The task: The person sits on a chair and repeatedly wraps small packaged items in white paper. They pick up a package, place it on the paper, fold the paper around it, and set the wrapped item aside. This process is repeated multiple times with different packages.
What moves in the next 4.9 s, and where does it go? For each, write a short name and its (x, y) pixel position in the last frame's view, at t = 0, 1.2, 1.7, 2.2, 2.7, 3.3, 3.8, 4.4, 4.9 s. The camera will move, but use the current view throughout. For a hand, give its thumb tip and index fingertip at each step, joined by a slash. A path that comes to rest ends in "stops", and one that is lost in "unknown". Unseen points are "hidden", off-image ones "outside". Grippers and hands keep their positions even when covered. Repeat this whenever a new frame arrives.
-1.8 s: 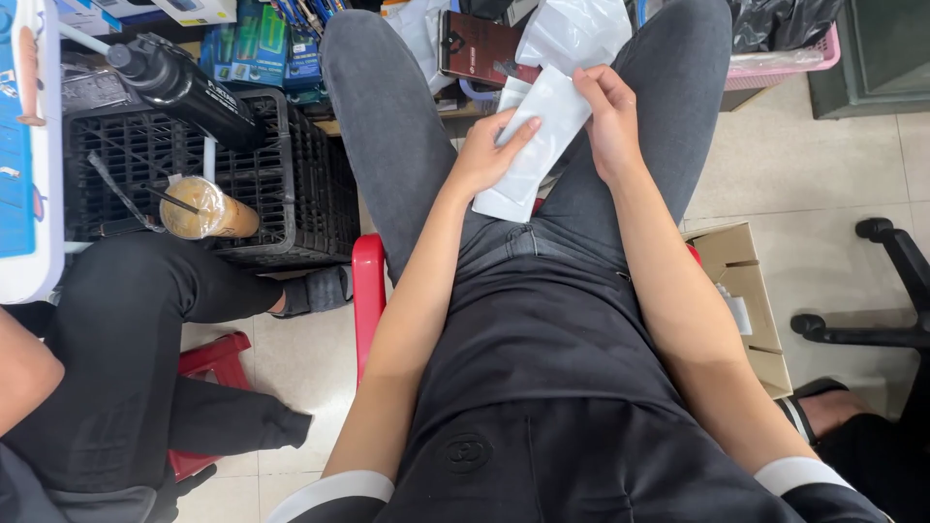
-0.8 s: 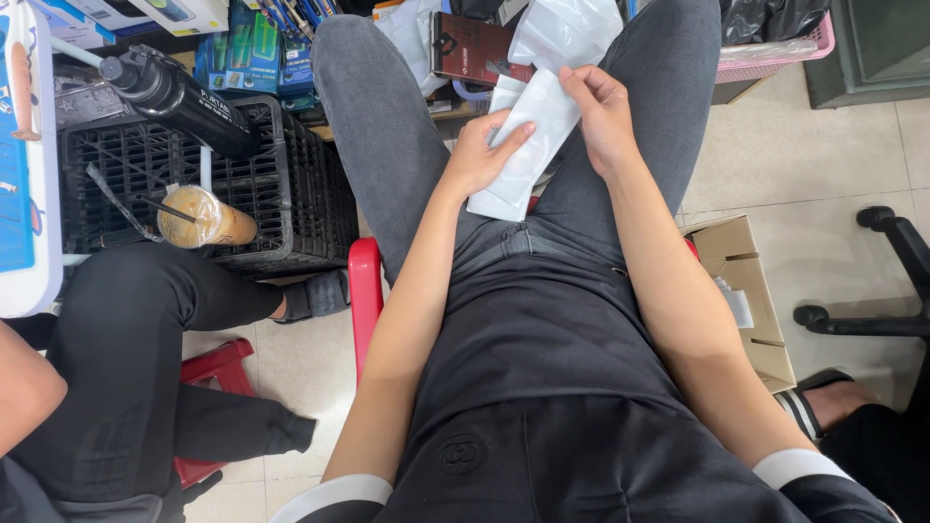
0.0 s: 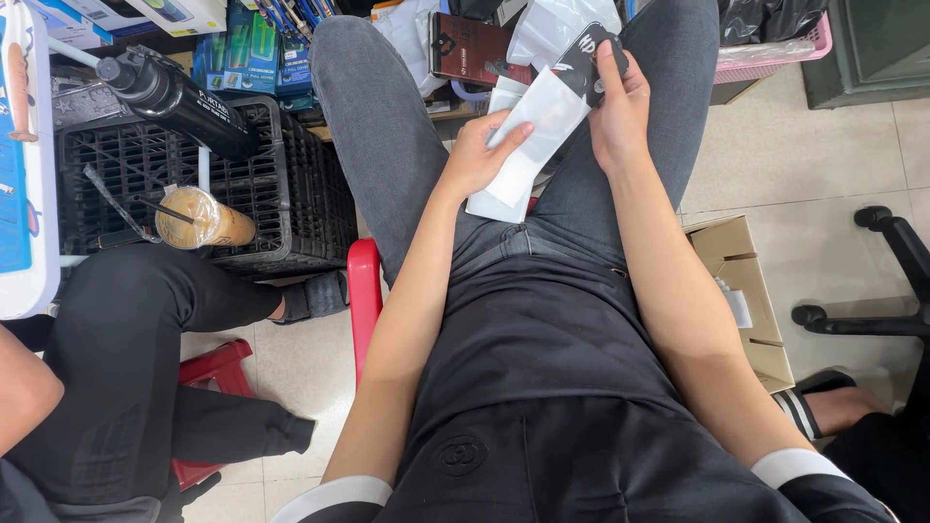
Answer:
black HD Glass screen protector: (587, 61) (562, 76) (558, 69) (550, 67) (543, 72) (528, 57) (527, 62) (519, 54) (544, 72)
white paper sleeve: (532, 137) (510, 152) (508, 148) (505, 144) (504, 145) (498, 134) (500, 137) (494, 131) (504, 141)
stack of white paper sleeves: (494, 205) (495, 199) (495, 197) (496, 194) (494, 195) (497, 187) (496, 189) (496, 185) (494, 193)
left hand: (529, 124)/(532, 138) (513, 111)/(524, 107) (510, 107)/(520, 111) (503, 104)/(515, 104) (503, 105)/(514, 102) (489, 95)/(502, 95) (492, 97)/(504, 93) (485, 92)/(494, 86) (501, 102)/(513, 100)
right hand: (606, 44)/(591, 58) (585, 55)/(637, 6) (530, 109)/(505, 91) (527, 112)/(519, 61) (580, 57)/(599, 17) (531, 112)/(508, 102) (560, 71)/(574, 25) (532, 107)/(512, 95) (539, 91)/(546, 38)

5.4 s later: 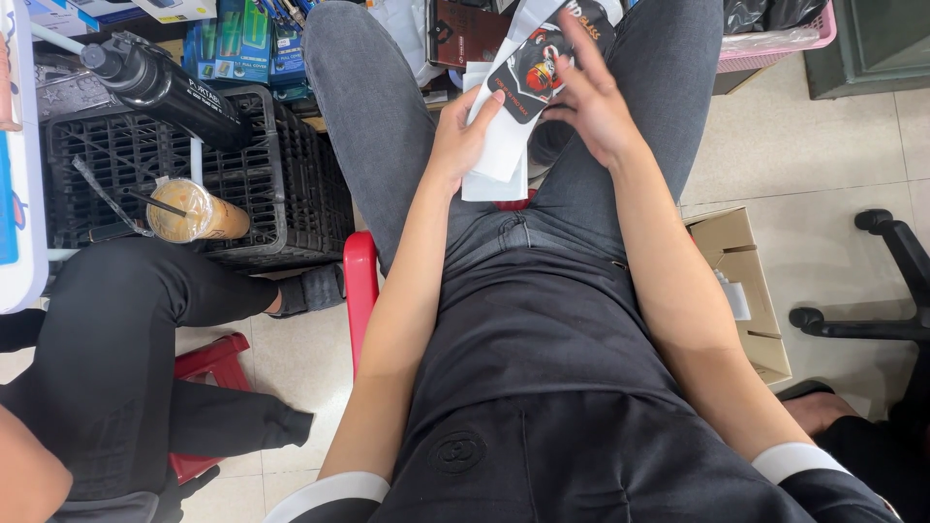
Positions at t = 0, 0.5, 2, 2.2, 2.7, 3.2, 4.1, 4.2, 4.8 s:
black HD Glass screen protector: (546, 61) (553, 62) (536, 58) (530, 55) (518, 44) (543, 62) (553, 61) (556, 63) (546, 61)
left hand: (501, 93)/(512, 91) (505, 98)/(516, 103) (495, 89)/(507, 89) (487, 84)/(497, 83) (481, 82)/(492, 78) (497, 93)/(510, 93) stops
right hand: (557, 61)/(561, 17) (519, 117)/(508, 64) (574, 52)/(600, 4) (547, 70)/(556, 21) (529, 103)/(508, 91) (536, 87)/(535, 34) (519, 123)/(510, 60) (515, 141)/(493, 85) (539, 83)/(555, 18)

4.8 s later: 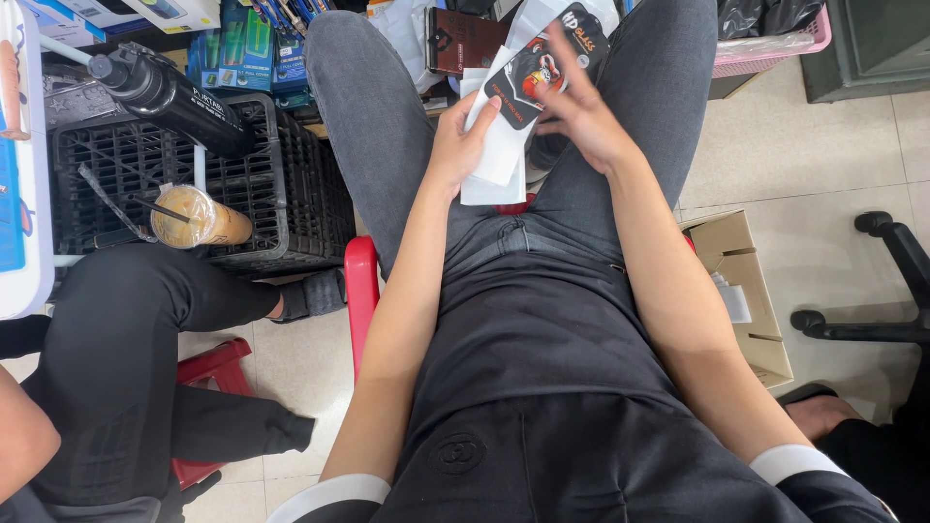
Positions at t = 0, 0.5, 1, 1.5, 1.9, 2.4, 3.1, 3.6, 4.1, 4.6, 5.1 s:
black HD Glass screen protector: (542, 67) (538, 63) (524, 53) (534, 65) (551, 69) (551, 67) (518, 51) (528, 57) (547, 66) (545, 71) (554, 64)
left hand: (497, 98)/(509, 97) (495, 97)/(508, 96) (481, 89)/(492, 91) (493, 94)/(505, 94) (502, 104)/(515, 99) (500, 102)/(512, 101) (476, 87)/(487, 84) (485, 90)/(495, 88) (495, 99)/(508, 102) (497, 99)/(507, 96) (507, 103)/(521, 101)
right hand: (536, 88)/(551, 25) (541, 84)/(553, 27) (511, 147)/(487, 97) (567, 61)/(582, 14) (541, 84)/(559, 22) (521, 113)/(511, 65) (516, 128)/(497, 83) (553, 69)/(557, 25) (517, 125)/(501, 77) (584, 47)/(613, 7) (564, 66)/(555, 62)

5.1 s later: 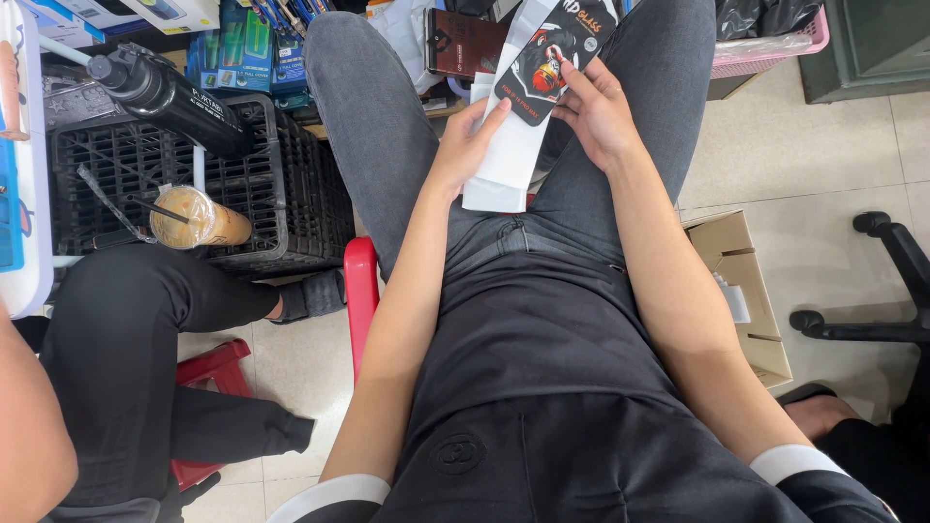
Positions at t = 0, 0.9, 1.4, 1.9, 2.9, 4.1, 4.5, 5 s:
black HD Glass screen protector: (554, 64) (532, 88) (592, 35) (569, 46) (573, 51) (548, 69) (543, 70) hidden
white paper sleeve: (513, 139) (503, 159) (514, 145) (513, 142) (513, 146) stops
stack of white paper sleeves: (494, 196) (481, 88) stops
left hand: (506, 102)/(520, 101) (497, 102)/(517, 109) (506, 105)/(512, 124) (500, 104)/(515, 114) (500, 104)/(511, 124) (503, 106)/(515, 122) (502, 105)/(513, 125) (497, 102)/(506, 122)
right hand: (564, 66)/(554, 62) (542, 87)/(530, 89) (598, 47)/(603, 36) (569, 65)/(564, 62) (578, 63)/(580, 60) (558, 72)/(553, 53) (558, 74)/(561, 40) (537, 89)/(528, 91)

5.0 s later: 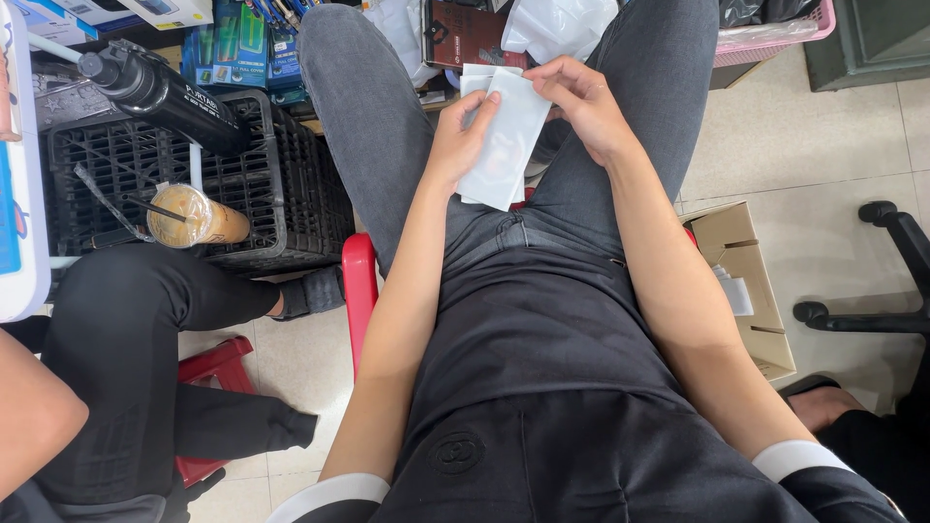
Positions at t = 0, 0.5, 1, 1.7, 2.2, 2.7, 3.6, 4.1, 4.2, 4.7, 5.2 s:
white paper sleeve: (504, 139) (620, 76) (765, 251) (712, 293) (718, 295) (733, 298) stops
stack of white paper sleeves: (477, 78) (500, 150) (507, 152) (510, 152) (496, 148) (488, 128) (486, 195) stops
left hand: (495, 94)/(505, 115) (511, 119)/(521, 121) (512, 132)/(532, 128) (514, 130)/(534, 127) (501, 126)/(516, 125) (495, 101)/(502, 94) (512, 107)/(521, 106) (513, 111)/(522, 111) (513, 112)/(522, 109) (517, 116)/(526, 115) (513, 112)/(524, 108)
right hand: (536, 80)/(526, 83) (683, 28)/(677, 32) (817, 240)/(817, 244) (730, 305)/(737, 303) (791, 142)/(797, 135) (542, 52)/(534, 51) (549, 61)/(550, 76) (546, 65)/(551, 78) (541, 69)/(548, 78) (549, 70)/(566, 82) (558, 53)/(568, 73)

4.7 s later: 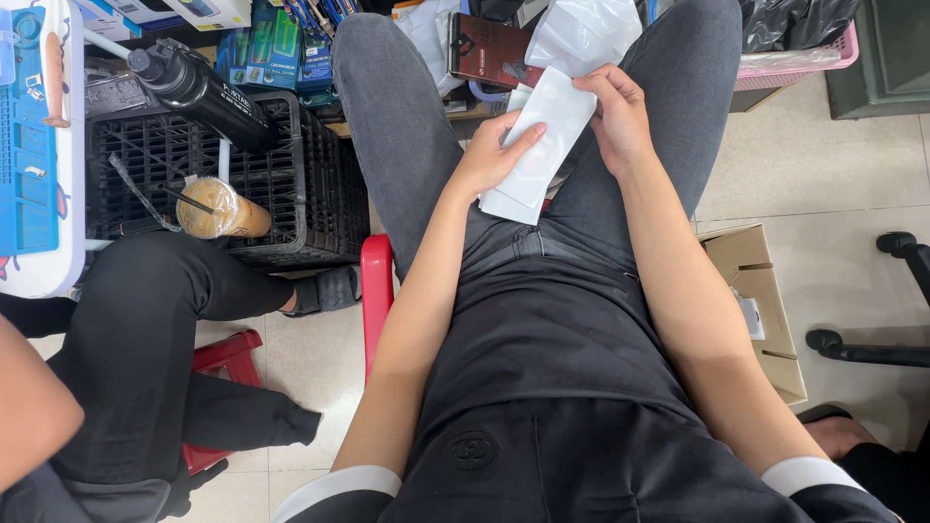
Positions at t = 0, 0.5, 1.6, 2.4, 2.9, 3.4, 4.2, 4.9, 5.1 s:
stack of white paper sleeves: (507, 209) (507, 205) (509, 196) (509, 198) (511, 189) (509, 200) (511, 197) (515, 124) (522, 73)
white paper sleeve: (542, 137) (541, 132) (533, 128) (527, 148) (516, 136) (525, 151) (525, 146) (522, 77) (533, 34)
black HD Glass screen protector: hidden (573, 68) (614, 47) (573, 71) (558, 58) (570, 77) (570, 77) (557, 5) outside
left hand: (543, 125)/(551, 126) (539, 122)/(549, 118) (526, 113)/(533, 106) (528, 113)/(537, 112) (515, 103)/(523, 106) (529, 114)/(538, 108) (528, 111)/(538, 109) (529, 44)/(532, 67) outside/(544, 22)
right hand: (576, 83)/(593, 96) (586, 67)/(595, 86) (638, 46)/(629, 47) (591, 60)/(646, 15) (535, 121)/(511, 95) (590, 61)/(609, 19) (594, 52)/(617, 7) outside (583, 17)/outside

